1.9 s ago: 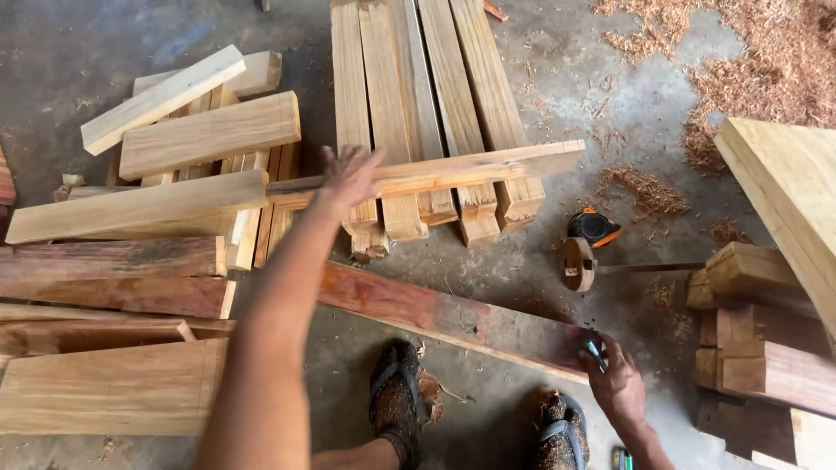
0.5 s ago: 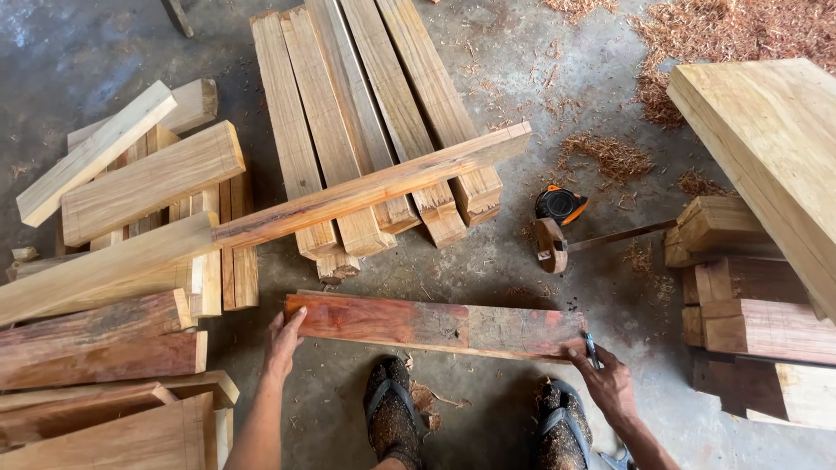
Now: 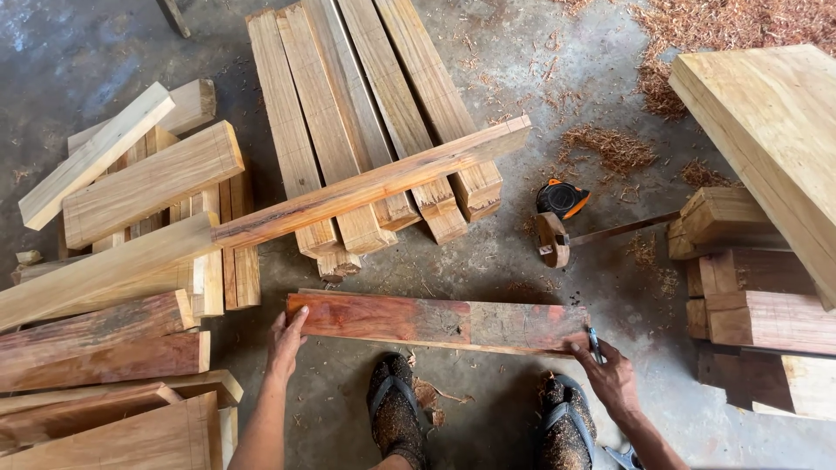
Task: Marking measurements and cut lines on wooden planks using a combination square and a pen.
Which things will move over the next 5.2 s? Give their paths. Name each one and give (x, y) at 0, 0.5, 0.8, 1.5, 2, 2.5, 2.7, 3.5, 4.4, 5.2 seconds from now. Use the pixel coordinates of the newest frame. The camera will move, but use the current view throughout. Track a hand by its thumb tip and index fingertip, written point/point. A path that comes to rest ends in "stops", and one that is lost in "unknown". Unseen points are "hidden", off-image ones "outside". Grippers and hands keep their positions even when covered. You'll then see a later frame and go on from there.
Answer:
reddish plank with grey patch: (440, 322) (439, 319) (439, 313) (455, 314) (445, 312) (450, 317) (450, 317) (450, 317) (450, 317) (446, 286)
reddish-orange wooden plank: hidden hidden hidden (443, 324) (448, 322) (445, 333) (444, 336) (443, 334) (427, 311) (427, 311)
reddish plank with pale edge: hidden hidden hidden (452, 345) (447, 349) (454, 356) (453, 354) (449, 356) (449, 356) (438, 333)
blue pen: (594, 343) (594, 344) (590, 334) (611, 325) (614, 329) (605, 330) (610, 333) (605, 338) (616, 347) (620, 325)
left hand: (304, 308)/(300, 306) (305, 305)/(299, 304) (308, 303)/(305, 302) (314, 306)/(292, 328) (302, 315)/(299, 320) (304, 327)/(306, 333) (304, 330)/(304, 333) (322, 342)/(309, 346) (316, 361)/(311, 346) (382, 293)/(378, 273)
right hand: (572, 347)/(573, 349) (576, 346)/(578, 347) (577, 333)/(579, 347) (592, 330)/(600, 339) (600, 328)/(597, 341) (592, 334)/(594, 340) (594, 334)/(595, 341) (586, 336)/(587, 340) (597, 350)/(598, 360) (598, 325)/(602, 329)

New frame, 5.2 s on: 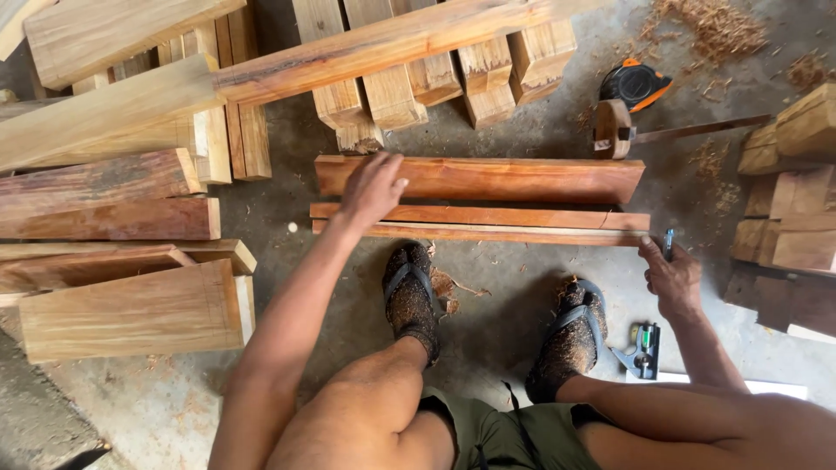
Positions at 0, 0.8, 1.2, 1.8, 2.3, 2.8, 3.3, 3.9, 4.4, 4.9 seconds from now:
reddish plank with grey patch: (479, 179) (461, 187) (507, 190) (477, 184) (460, 202) (483, 204) (478, 200) (459, 207) (395, 41) (387, 35)
reddish-orange wooden plank: (479, 217) (479, 217) (479, 217) (479, 217) (497, 194) (488, 213) (468, 220) (452, 228) (386, 52) (380, 46)
reddish plank with pale edge: (479, 234) (482, 224) (482, 224) (482, 224) (482, 218) (484, 233) (473, 233) (453, 241) (396, 84) (384, 80)
tan-orange plank with dark streak: (405, 42) (405, 42) (405, 42) (405, 42) (405, 42) (405, 42) (405, 42) (405, 42) (405, 42) outside
blue pen: (669, 243) (699, 220) (752, 226) (670, 196) (690, 236) (653, 235) (641, 229) (570, 229) (559, 20) (549, 16)
left hand: (403, 178)/(399, 154) (418, 186)/(421, 175) (413, 190)/(439, 138) (411, 197)/(409, 175) (424, 253)/(425, 183) (426, 241)/(436, 184) (422, 243)/(428, 178) (410, 243)/(421, 192) (352, 123)/(346, 39) outside
right hand: (644, 241)/(643, 244) (692, 218)/(661, 242) (705, 245)/(693, 213) (636, 203)/(640, 181) (665, 221)/(654, 224) (629, 232)/(630, 224) (620, 225)/(624, 226) (570, 242)/(569, 193) (566, 65)/outside (552, 60)/outside

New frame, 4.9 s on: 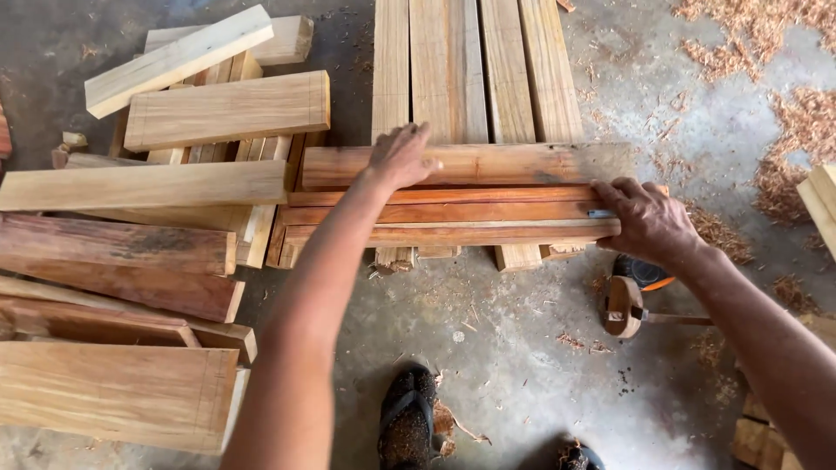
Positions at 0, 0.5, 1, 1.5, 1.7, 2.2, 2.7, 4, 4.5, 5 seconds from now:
reddish plank with grey patch: (464, 196) (471, 200) (481, 197) (494, 188) (493, 178) (492, 174) (505, 181) (522, 173) (557, 163) (557, 163)
reddish-orange wooden plank: (464, 213) (473, 215) (478, 215) (491, 205) (492, 194) (492, 188) (506, 196) (523, 187) (558, 178) (558, 178)
reddish plank with pale edge: (457, 234) (466, 235) (479, 235) (493, 228) (495, 218) (493, 211) (506, 217) (522, 209) (557, 202) (557, 202)
tan-orange plank with dark streak: (470, 164) (472, 172) (482, 182) (495, 171) (494, 161) (492, 161) (505, 165) (522, 159) (558, 149) (558, 149)
blue pen: (604, 214) (601, 218) (601, 215) (642, 200) (644, 192) (691, 163) (747, 165) (734, 170) (728, 315) (723, 454)
left hand: (446, 163)/(427, 128) (454, 181)/(426, 164) (449, 265)/(463, 179) (478, 244)/(489, 157) (476, 239)/(506, 154) (453, 186)/(441, 138) (331, 176)/(329, 174) (328, 158)/(334, 173) (341, 173)/(342, 186) (387, 215)/(385, 203)
right hand: (602, 247)/(595, 180) (587, 245)/(595, 180) (601, 259)/(596, 177) (625, 231)/(632, 154) (635, 223)/(640, 150) (675, 171)/(692, 135) (728, 160)/(719, 154) (707, 177)/(705, 165) (767, 296)/(750, 288) outside

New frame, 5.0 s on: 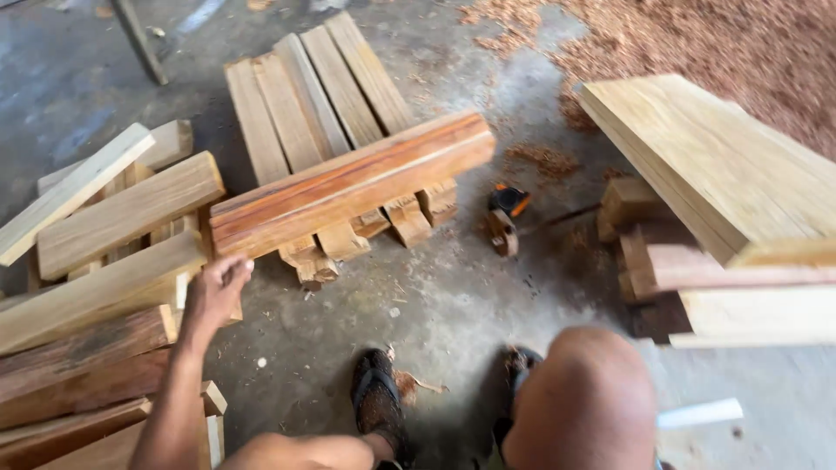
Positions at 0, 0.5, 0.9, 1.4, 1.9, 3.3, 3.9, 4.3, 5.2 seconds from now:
blue pen: (593, 334) (648, 442) (619, 410) outside hidden (505, 196) (504, 198) (504, 198) (527, 135)
combination square: (692, 415) (692, 415) (677, 423) (803, 465) hidden (510, 38) (521, 43) stops
left hand: (245, 267)/(243, 260) (317, 244)/(317, 220) (399, 292)/(402, 267) (388, 278)/(389, 252) (376, 255)/(374, 244) (470, 206)/(461, 149) (465, 211)/(472, 161) stops
right hand: (636, 440)/(639, 437) (626, 435)/(625, 446) (592, 391)/(598, 411) (754, 469)/outside unknown

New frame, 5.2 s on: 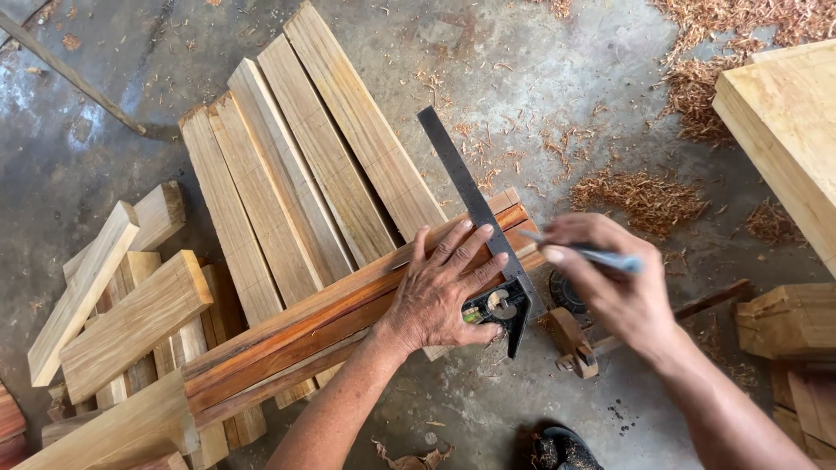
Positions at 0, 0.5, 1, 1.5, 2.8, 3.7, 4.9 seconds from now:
blue pen: (590, 253) (546, 239) (577, 315) (580, 270) (619, 249) (570, 246) (353, 396)
combination square: (500, 255) (499, 248) (503, 254) (511, 247) (519, 241) (525, 247) (298, 330)
left hand: (496, 330)/(508, 256) (498, 327)/(506, 258) (499, 327)/(508, 255) (507, 324)/(515, 252) (514, 316)/(524, 246) (517, 321)/(529, 247) (344, 367)/(330, 344)
right hand: (576, 245)/(559, 234) (519, 241)/(513, 223) (556, 321)/(546, 298) (550, 275)/(544, 270) (584, 260)/(572, 255) (542, 247)/(532, 226) (346, 430)/(335, 363)

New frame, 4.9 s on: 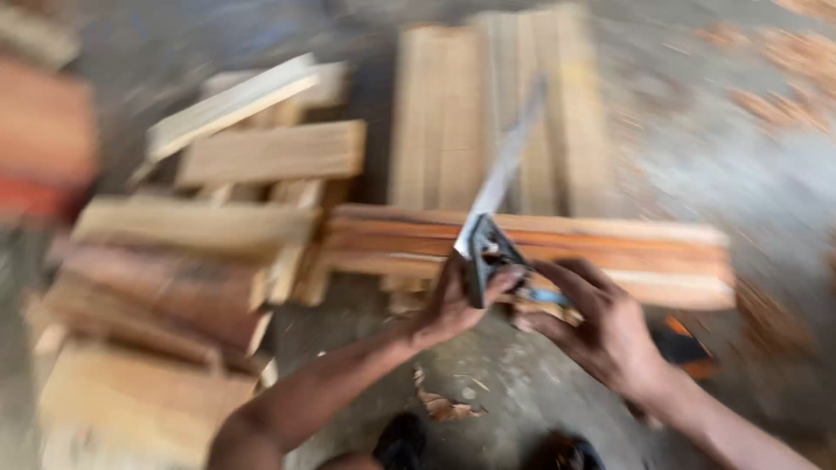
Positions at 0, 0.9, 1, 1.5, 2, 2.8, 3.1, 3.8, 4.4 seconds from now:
blue pen: (546, 296) (468, 313) (466, 312) (462, 308) (460, 300) (454, 298) (453, 299) (456, 300) (465, 291)
combination square: (486, 228) (410, 275) (411, 274) (405, 266) (408, 239) (396, 222) stops
left hand: (518, 277)/(504, 255) (449, 323)/(442, 294) (453, 328)/(441, 298) (403, 323)/(379, 283) (461, 295)/(457, 250) (456, 308)/(454, 241) (459, 303)/(456, 239) (456, 294)/(456, 237) (465, 302)/(451, 237)
right hand: (524, 322)/(535, 265) (457, 339)/(453, 302) (463, 334)/(457, 299) (453, 323)/(451, 292) (448, 320)/(440, 284) (446, 313)/(442, 280) (443, 313)/(438, 277) (450, 311)/(438, 282) (453, 308)/(447, 274)

